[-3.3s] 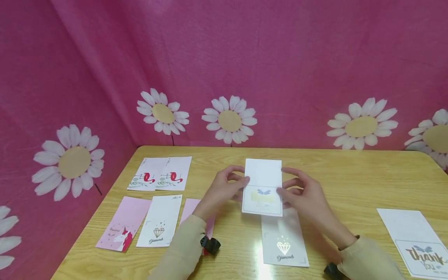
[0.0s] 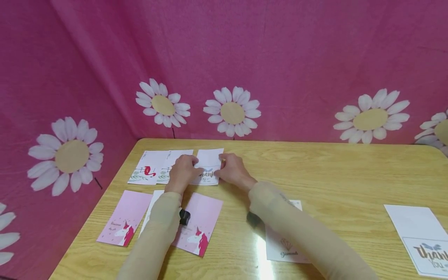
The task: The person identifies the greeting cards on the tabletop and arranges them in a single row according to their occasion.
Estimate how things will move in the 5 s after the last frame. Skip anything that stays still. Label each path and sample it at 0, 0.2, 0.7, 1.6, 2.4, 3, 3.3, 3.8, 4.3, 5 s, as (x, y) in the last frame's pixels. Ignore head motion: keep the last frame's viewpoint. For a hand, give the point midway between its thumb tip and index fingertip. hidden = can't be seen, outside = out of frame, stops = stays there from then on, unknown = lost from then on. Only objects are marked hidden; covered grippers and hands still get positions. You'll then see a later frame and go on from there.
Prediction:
white thank-you card: (423, 239) (423, 239) (423, 239) (423, 239) (423, 239) (423, 239) (423, 239) (423, 239) (423, 239) (402, 240)
left hand: (205, 163) (204, 164) (205, 165) (212, 159) (233, 164) (255, 170) (269, 176) (294, 185) (323, 196) (342, 208)
right hand: (220, 163) (218, 165) (218, 168) (224, 167) (256, 170) (281, 175) (295, 179) (330, 188) (377, 200) (378, 211)

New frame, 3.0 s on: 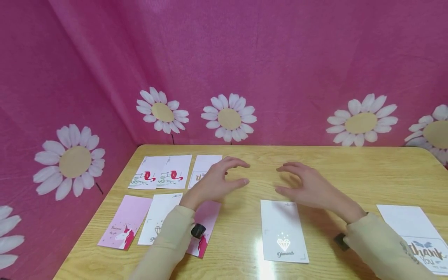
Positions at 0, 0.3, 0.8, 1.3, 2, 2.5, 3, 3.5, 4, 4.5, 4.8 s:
white thank-you card: (414, 237) (414, 237) (414, 237) (414, 237) (393, 237) (350, 234) (343, 235) (340, 233) stops
left hand: (251, 172) (265, 177) (288, 186) (316, 196) (335, 207) (333, 210) (326, 213) (321, 211) (317, 211) (318, 208) (319, 202)
right hand: (277, 177) (290, 181) (324, 188) (370, 200) (371, 211) (339, 208) (341, 215) stops

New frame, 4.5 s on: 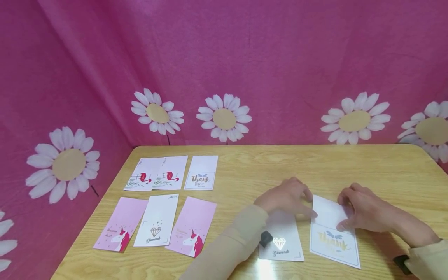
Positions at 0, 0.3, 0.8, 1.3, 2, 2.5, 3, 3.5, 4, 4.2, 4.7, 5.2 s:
white thank-you card: (334, 229) (334, 229) (332, 226) (329, 217) (307, 196) (292, 188) (277, 183) (263, 180) (249, 176) (245, 176) (235, 173) (232, 171)
left hand: (313, 206) (314, 201) (319, 198) (310, 188) (288, 174) (275, 172) (262, 169) (249, 167) (238, 166) (234, 166) (222, 164) (217, 168)
right hand: (335, 211) (334, 211) (336, 210) (339, 197) (322, 183) (308, 174) (293, 170) (279, 168) (266, 164) (261, 164) (250, 162) (246, 158)

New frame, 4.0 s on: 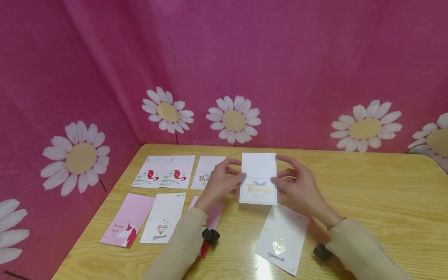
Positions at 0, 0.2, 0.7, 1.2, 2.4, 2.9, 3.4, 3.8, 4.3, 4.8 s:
white thank-you card: (258, 178) (253, 179) (242, 175) (238, 172) (237, 171) (236, 172) (237, 172) (236, 174) (239, 170) (239, 170)
left hand: (246, 167) (243, 168) (230, 166) (224, 169) (228, 167) (228, 167) (229, 166) (229, 167) (226, 169) (203, 196)
right hand: (275, 167) (270, 167) (258, 164) (254, 161) (250, 165) (247, 168) (247, 170) (248, 172) (246, 170) (236, 185)

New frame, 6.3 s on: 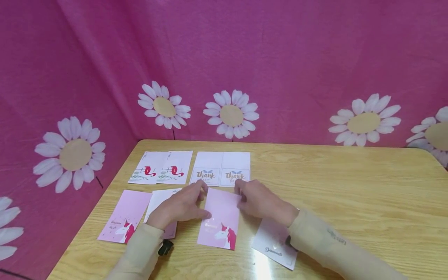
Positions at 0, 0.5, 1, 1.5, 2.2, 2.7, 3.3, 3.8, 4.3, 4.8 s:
pink unicorn card: (220, 218) (220, 214) (226, 203) (240, 184) (261, 175) (269, 172) stops
left hand: (213, 202) (213, 200) (216, 189) (228, 175) (249, 164) (256, 160) (259, 162) (261, 164) (261, 167) (261, 169)
right hand: (240, 198) (243, 196) (246, 186) (257, 179) (277, 170) (283, 168) (284, 167) (283, 165) (281, 166) (280, 168)

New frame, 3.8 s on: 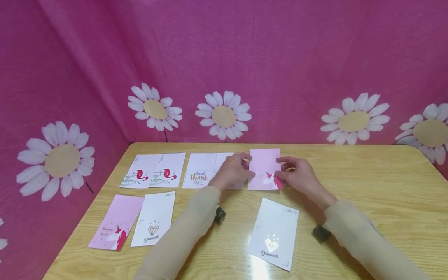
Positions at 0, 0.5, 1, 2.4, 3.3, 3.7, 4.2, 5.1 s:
left hand: (255, 165) (255, 167) (255, 169) (255, 170) (255, 170) (256, 164) (242, 169) (197, 177)
right hand: (276, 165) (275, 166) (273, 168) (273, 173) (273, 168) (272, 168) (265, 169) (234, 182)

